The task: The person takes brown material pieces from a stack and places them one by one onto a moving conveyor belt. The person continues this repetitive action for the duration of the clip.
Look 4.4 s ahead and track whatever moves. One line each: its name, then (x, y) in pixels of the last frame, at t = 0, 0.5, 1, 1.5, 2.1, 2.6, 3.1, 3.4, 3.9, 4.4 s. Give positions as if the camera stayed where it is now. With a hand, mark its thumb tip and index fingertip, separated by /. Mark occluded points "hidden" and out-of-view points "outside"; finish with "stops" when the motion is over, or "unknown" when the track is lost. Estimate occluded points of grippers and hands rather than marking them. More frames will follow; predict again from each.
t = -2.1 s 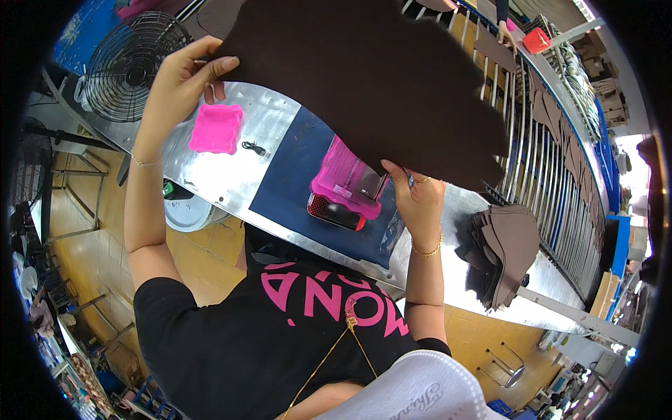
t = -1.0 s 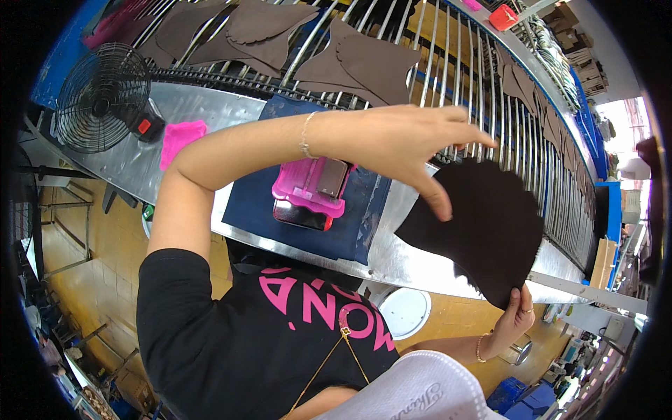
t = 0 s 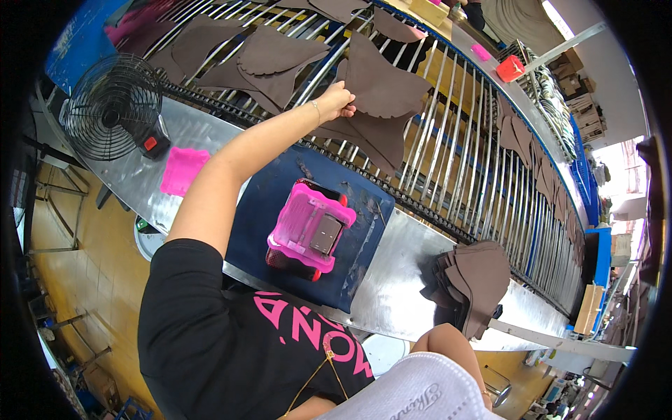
brown scalloped material piece: (380, 82) (373, 93) stops
brown scalloped material piece: (484, 276) (484, 276) (484, 276) (484, 276) (480, 273) (521, 228) (326, 121) (291, 127) (388, 246) (456, 260)
left hand: (351, 96)/(352, 88) (345, 100)/(342, 94) (342, 102)/(328, 86) (279, 122)/(277, 106) (263, 133)/(266, 124) (300, 155)/(304, 117) (196, 124)/(199, 116) (192, 139)/(192, 140) (310, 216)/(312, 209) (433, 216)/(485, 185)
right hand: (446, 308)/(464, 301) (441, 300)/(461, 290) (433, 311)/(456, 300) (510, 419)/(525, 405) (472, 310)/(483, 320) (504, 302)/(508, 295) (345, 224)/(361, 229) (341, 241)/(349, 238) (404, 302)/(411, 301) (494, 316)/(495, 309)

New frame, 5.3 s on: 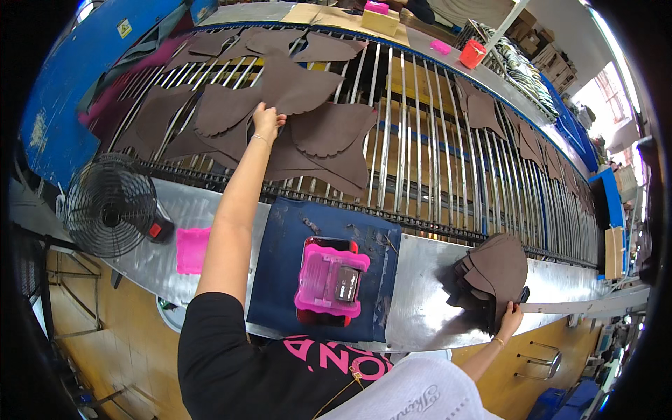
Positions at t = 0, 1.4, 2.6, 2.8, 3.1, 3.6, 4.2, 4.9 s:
brown scalloped material piece: (296, 84) (267, 92) stops
brown scalloped material piece: (502, 268) (501, 270) (300, 169) (298, 206) (389, 256) (486, 221) (392, 165) (392, 165)
left hand: (272, 109)/(262, 103) (267, 162)/(267, 148) (173, 228)/(173, 215) (196, 234)/(197, 224) (290, 255)/(291, 250) (389, 264)/(395, 242) (246, 232)/(249, 212) (287, 227)/(291, 198)
right hand: (510, 301)/(515, 305) (506, 297)/(515, 305) (349, 275)/(353, 268) (365, 276)/(364, 270) (410, 298)/(412, 292) (509, 280)/(513, 269) (458, 188)/(466, 188) (500, 301)/(510, 307)

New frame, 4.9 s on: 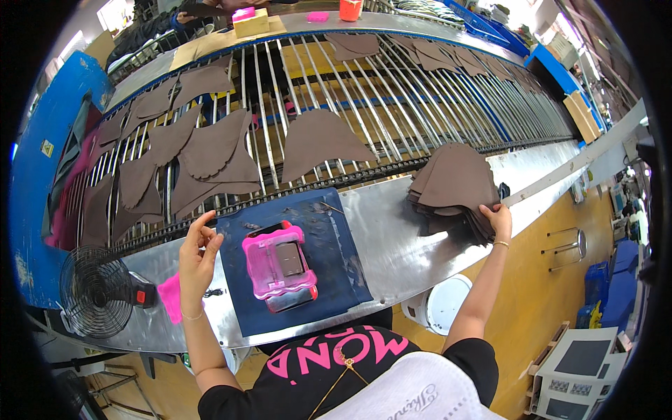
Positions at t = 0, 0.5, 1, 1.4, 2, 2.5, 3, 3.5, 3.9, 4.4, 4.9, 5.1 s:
brown scalloped material piece: (460, 176) (463, 172) (233, 149) (199, 195) (312, 248) (428, 237) (325, 100) (280, 134) (269, 144) stops
brown scalloped material piece: hidden hidden (446, 181) (446, 181) (446, 181) (446, 181) (446, 181) (446, 181) (446, 181) (457, 176) (464, 170) (371, 121)
left hand: (221, 237)/(212, 212) (222, 242)/(217, 221) (191, 233)/(193, 223) (133, 277)/(133, 270) (237, 268)/(237, 262) (327, 238)/(324, 231) (181, 224)/(164, 204) (168, 260)/(153, 245) (178, 243)/(165, 227) (193, 234)/(179, 215) (197, 233)/(183, 210) (221, 223)/(199, 190)
right hand: (481, 208)/(495, 209) (498, 197)/(501, 188) (333, 203)/(327, 187) (283, 245)/(291, 235) (373, 250)/(366, 240) (467, 249)/(469, 237) (346, 140)/(349, 135) (289, 151)/(291, 155) (442, 166)/(444, 168) (479, 207)/(491, 209) (486, 192)/(489, 189) (425, 169)/(418, 159)

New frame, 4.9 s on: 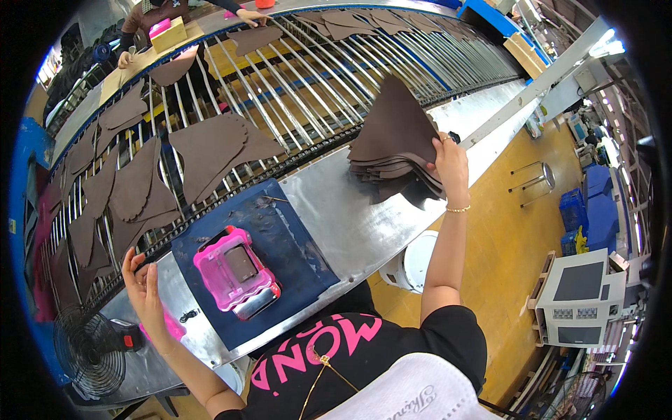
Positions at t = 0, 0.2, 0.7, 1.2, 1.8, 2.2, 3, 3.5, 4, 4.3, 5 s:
brown scalloped material piece: (397, 128) (257, 108) (146, 227) (263, 239) (270, 172) (208, 140) (184, 156) stops
brown scalloped material piece: hidden (395, 137) (395, 137) (395, 137) (395, 137) (395, 137) (395, 137) (398, 136) (298, 88) (145, 222) (214, 255)
left hand: (151, 266)/(133, 247) (165, 250)/(138, 224) (113, 321)/(109, 313) (192, 280)/(190, 275) (240, 125)/(239, 114) (194, 71)/(188, 37) (122, 278)/(103, 266) (142, 256)/(126, 240) (172, 246)/(140, 223) (125, 296)/(127, 291) (169, 293)/(168, 295)
right hand: (431, 145)/(434, 141) (349, 138)/(341, 129) (233, 251)/(222, 241) (326, 228)/(320, 219) (382, 162)/(376, 148) (238, 144)/(238, 137) (323, 135)/(330, 129) (431, 158)/(449, 155) (377, 133)/(371, 123) (253, 227)/(253, 215) (302, 233)/(282, 234)

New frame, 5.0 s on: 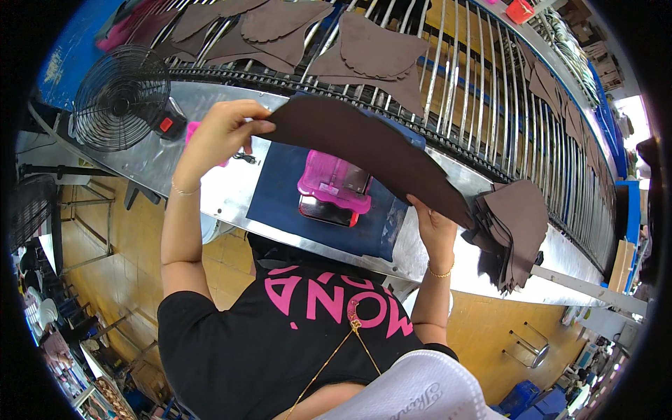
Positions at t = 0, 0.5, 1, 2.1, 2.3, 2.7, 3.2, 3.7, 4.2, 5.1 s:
brown scalloped material piece: (368, 147) (505, 204) (481, 157) outside outside stops
brown scalloped material piece: (522, 215) (522, 215) (522, 215) (522, 215) (522, 215) (523, 215) (553, 169) (361, 66) (373, 144) (492, 159)
left hand: (265, 126)/(261, 126) (395, 179)/(411, 164) (452, 106)/(453, 100) (320, 8)/(310, 13) (319, 5)/(307, 11) (277, 34)/(282, 34) (335, 88)/(339, 66) (211, 68)/(216, 58) (268, 121)/(266, 119) (468, 90)/(463, 84)
right hand: (417, 203)/(409, 188) (514, 265)/(511, 264) (561, 224)/(572, 211) (542, 241)/(543, 241) (530, 258)/(534, 263) (516, 256)/(523, 266) (548, 245)/(549, 237) (381, 161)/(392, 164) (414, 200)/(415, 193) (548, 240)/(550, 233)

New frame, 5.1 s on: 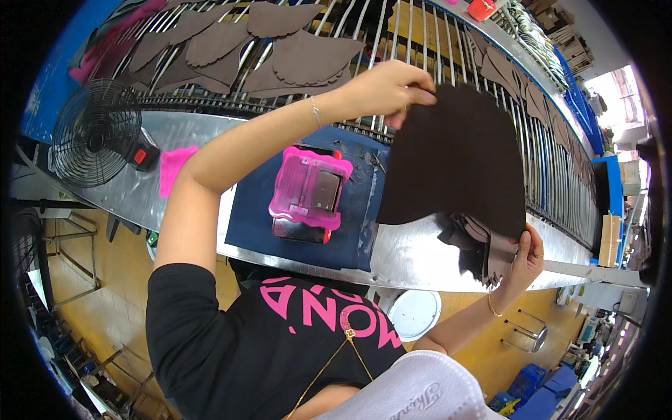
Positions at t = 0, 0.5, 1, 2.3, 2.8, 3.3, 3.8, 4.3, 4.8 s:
brown scalloped material piece: (457, 163) (340, 67) (329, 67) (322, 65) stops
brown scalloped material piece: (504, 250) (504, 250) (504, 250) (499, 142) (306, 88) (357, 184) (489, 164) (427, 108) (427, 114)
left hand: (428, 98)/(424, 91) (302, 60)/(302, 57) (300, 61)/(284, 49) (339, 114)/(343, 86) (162, 105)/(163, 86) (253, 158)/(251, 154) (370, 159)/(374, 143) (246, 110)/(254, 94) (207, 94)/(212, 79)
right hand: (526, 232)/(527, 225) (508, 256)/(512, 259) (503, 257)/(512, 262) (513, 217)/(510, 207) (335, 186)/(339, 176) (390, 226)/(391, 218) (504, 226)/(506, 217) (457, 132)/(461, 127) (496, 250)/(508, 257)

